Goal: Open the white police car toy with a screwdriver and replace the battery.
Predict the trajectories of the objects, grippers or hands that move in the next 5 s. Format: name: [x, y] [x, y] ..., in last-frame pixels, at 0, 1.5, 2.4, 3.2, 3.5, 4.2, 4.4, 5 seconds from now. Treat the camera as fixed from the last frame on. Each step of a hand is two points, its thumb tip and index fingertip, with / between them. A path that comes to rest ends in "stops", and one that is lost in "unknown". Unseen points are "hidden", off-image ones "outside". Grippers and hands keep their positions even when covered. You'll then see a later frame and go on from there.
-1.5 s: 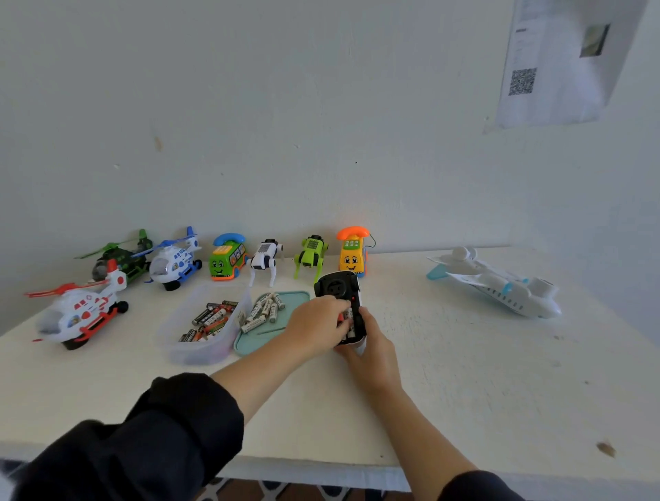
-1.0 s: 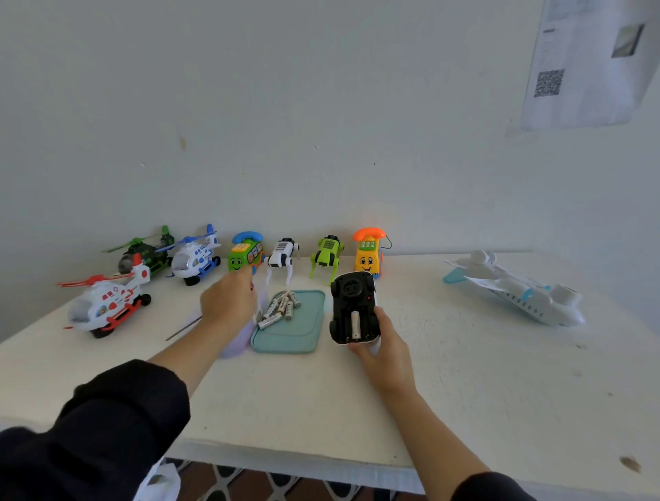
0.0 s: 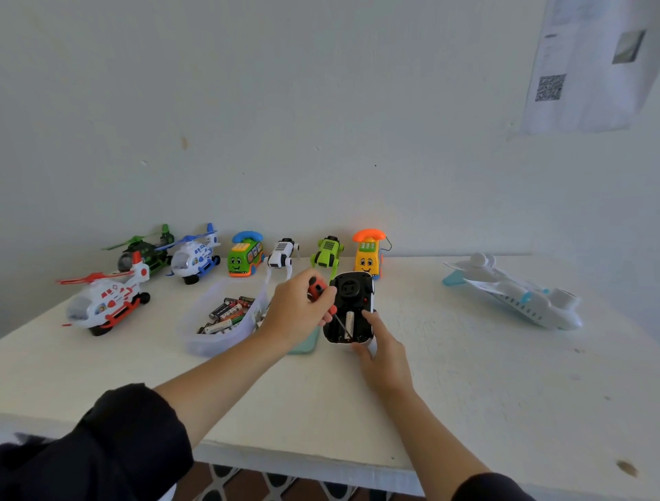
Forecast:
white police car toy: [351, 308] [357, 306] [340, 301] stops
red-handled screwdriver: [325, 303] [311, 328] [198, 308] hidden hidden [219, 319] stops
left hand: [330, 287]/[327, 293] [354, 325]/[336, 325] [235, 310]/[244, 311] [266, 303]/[269, 302] [264, 314]/[274, 304] [335, 312]/[334, 314] [339, 323]/[340, 329] [340, 319]/[330, 288]
right hand: [359, 343]/[362, 312] [355, 343]/[364, 312] [322, 340]/[348, 309] [331, 335]/[354, 296] [332, 332]/[355, 294] [333, 328]/[351, 295] [338, 329]/[357, 296] [333, 335]/[353, 297]

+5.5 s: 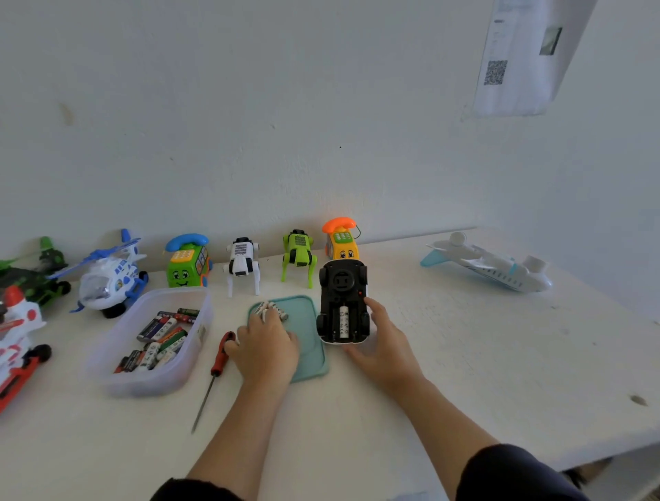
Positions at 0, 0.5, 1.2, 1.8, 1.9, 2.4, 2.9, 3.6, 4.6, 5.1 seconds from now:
white police car toy: [343, 302] [346, 301] [345, 301] [346, 301] [345, 300] [343, 300] [349, 298] [348, 299] [419, 281] [419, 282]
black battery cover: hidden hidden hidden hidden hidden hidden hidden hidden [352, 290] [413, 292]
white AA battery: [343, 321] [345, 322] [345, 321] [346, 321] [345, 320] [344, 321] [346, 321] [349, 320] [419, 299] [422, 312]
white AA battery: hidden hidden [335, 318] [337, 320] [336, 319] [335, 320] [337, 320] [341, 320] [411, 298] [413, 312]
white AA battery: hidden hidden hidden hidden hidden [300, 297] [356, 318] [358, 319] [428, 298] [431, 310]
left hand: [280, 325]/[273, 312] [281, 325]/[281, 313] [332, 310]/[333, 305] [289, 300]/[290, 284] [258, 313]/[257, 299] [305, 302]/[307, 294] [354, 303]/[353, 298] [334, 294]/[327, 282] [342, 286]/[341, 293] [406, 278]/[421, 270]
right hand: [344, 340]/[358, 300] [344, 340]/[364, 298] [345, 336]/[361, 295] [342, 339]/[363, 297] [346, 341]/[361, 298] [347, 339]/[358, 301] [350, 338]/[360, 302] [353, 339]/[368, 295] [410, 316]/[431, 282] [413, 316]/[432, 279]

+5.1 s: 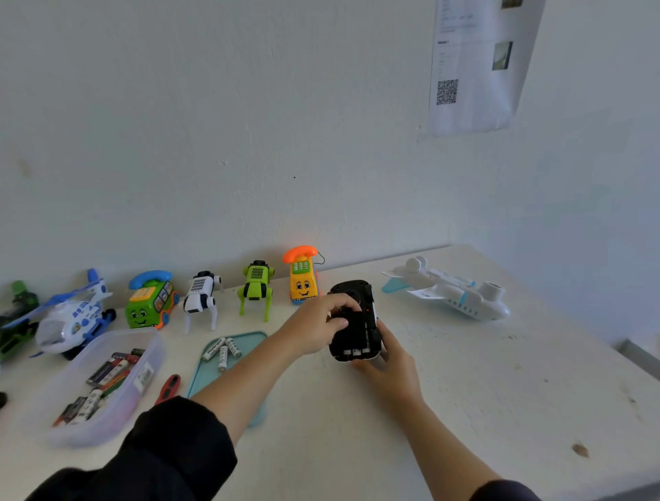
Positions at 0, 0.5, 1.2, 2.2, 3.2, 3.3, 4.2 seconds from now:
white police car toy: [355, 320] [357, 319] [356, 320] [353, 329] outside outside [60, 398]
clear plastic tub of batteries: [98, 387] [98, 387] [98, 387] [98, 387] [98, 387] [98, 387] [140, 394]
left hand: [343, 316]/[359, 307] [346, 323]/[362, 316] [354, 330]/[364, 311] [347, 361]/[338, 309] outside [5, 415]/outside [88, 393]/[53, 381]
right hand: [351, 356]/[366, 317] [352, 357]/[368, 317] [352, 357]/[366, 318] [389, 306]/[370, 339] [133, 410]/[131, 387] [123, 413]/[106, 378] [162, 409]/[167, 404]

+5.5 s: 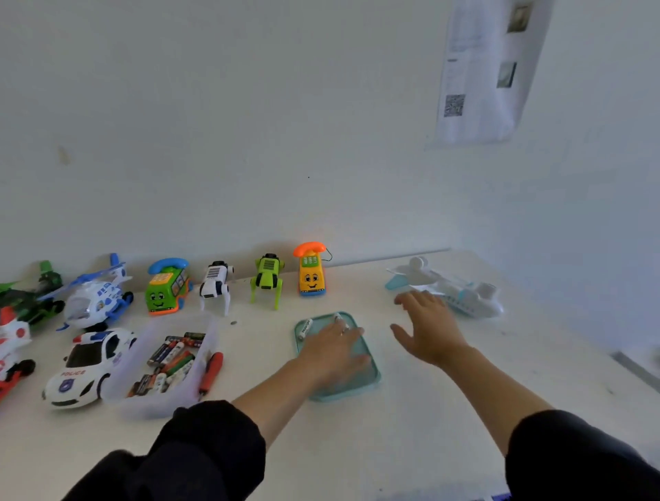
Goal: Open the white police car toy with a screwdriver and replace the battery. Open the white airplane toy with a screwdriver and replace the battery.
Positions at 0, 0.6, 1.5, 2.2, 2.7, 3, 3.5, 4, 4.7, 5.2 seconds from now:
red-handled screwdriver: [208, 380] [208, 380] hidden [215, 370] [241, 345] [248, 330] [295, 284] [322, 294] [337, 291] [345, 303]
white airplane toy: [452, 290] [444, 298] [395, 313] [407, 321] [398, 336] [400, 338] [367, 331] stops
teal plastic lid: [337, 357] [309, 345] [278, 350] stops
white battery cover: hidden hidden [394, 310] hidden hidden hidden [359, 328] [358, 327] stops
left hand: [368, 355]/[361, 330] [356, 363]/[355, 337] [230, 349]/[232, 344] [232, 329]/[231, 324] [249, 307]/[247, 303] [245, 295]/[248, 294] [286, 267]/[285, 262] [320, 277]/[311, 263] [342, 284]/[334, 280] [351, 282]/[370, 267]
right hand: [391, 328]/[396, 304] [415, 330]/[405, 303] [362, 366]/[373, 356] [410, 295]/[418, 298] [387, 320]/[370, 311] [380, 336]/[391, 312] [358, 339]/[360, 307] [362, 329]/[366, 309] stops

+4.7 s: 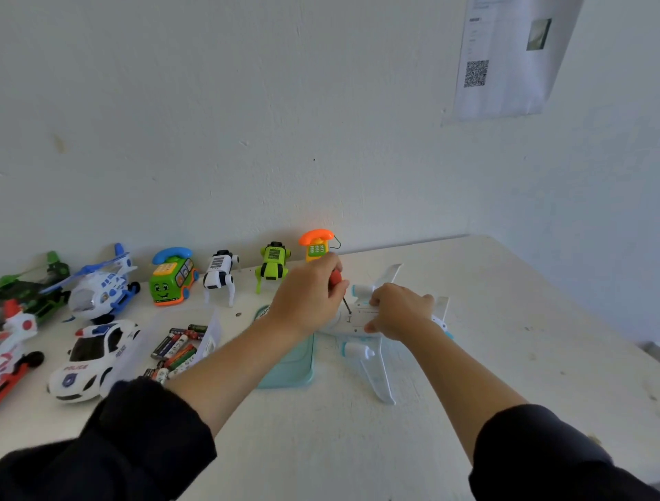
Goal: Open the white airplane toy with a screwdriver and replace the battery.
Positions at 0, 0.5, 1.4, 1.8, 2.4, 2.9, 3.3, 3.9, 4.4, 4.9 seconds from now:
red-handled screwdriver: [339, 286] [348, 299] [360, 283] [365, 276] [326, 290] [331, 289] [315, 305] [305, 308] [297, 321] [296, 300]
white battery cover: [361, 320] [360, 321] hidden hidden [362, 318] [362, 318] [360, 319] [362, 319] [360, 317] [376, 305]
left hand: [345, 278]/[337, 274] [355, 275]/[377, 259] [355, 261]/[368, 251] [378, 255]/[379, 273] [319, 257]/[321, 274] [332, 261]/[330, 246] [307, 287]/[301, 283] [291, 294]/[282, 289] [279, 314]/[268, 313] [277, 295]/[265, 286]

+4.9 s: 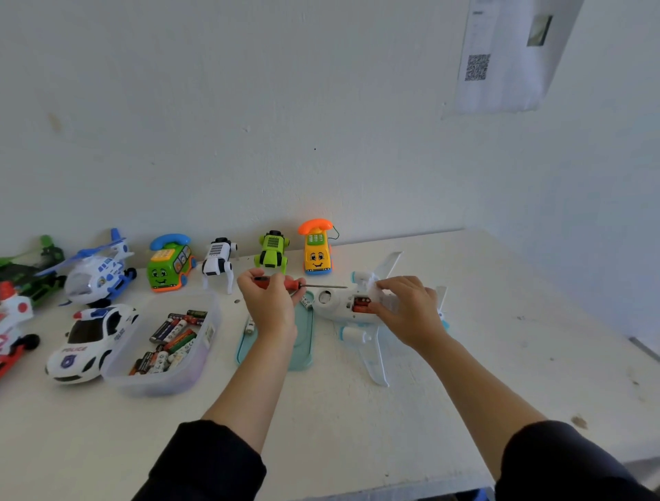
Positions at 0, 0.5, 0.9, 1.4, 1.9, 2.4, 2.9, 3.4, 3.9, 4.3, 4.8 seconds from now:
red-handled screwdriver: [297, 285] [313, 282] [348, 278] [333, 280] [324, 287] [328, 286] [312, 307] [349, 305] [241, 286] [178, 261] [330, 281]
white battery cover: [375, 291] [469, 279] [480, 339] stops
left hand: [278, 280]/[266, 271] [298, 275]/[280, 264] [336, 264]/[321, 262] [316, 260]/[305, 258] [319, 269]/[310, 267] [321, 267]/[310, 262] [298, 294]/[288, 295] [356, 300]/[356, 285] [233, 289]/[230, 283] [187, 264]/[185, 276] [318, 266]/[315, 267]
right hand: [371, 302]/[375, 283] [469, 291]/[458, 292] [477, 336]/[487, 345] [384, 319]/[387, 299] [385, 320]/[389, 300] [384, 322]/[387, 299] [383, 322]/[388, 298] [389, 324]/[390, 300] [372, 327]/[362, 310] [381, 318]/[398, 285] [385, 312]/[401, 286]

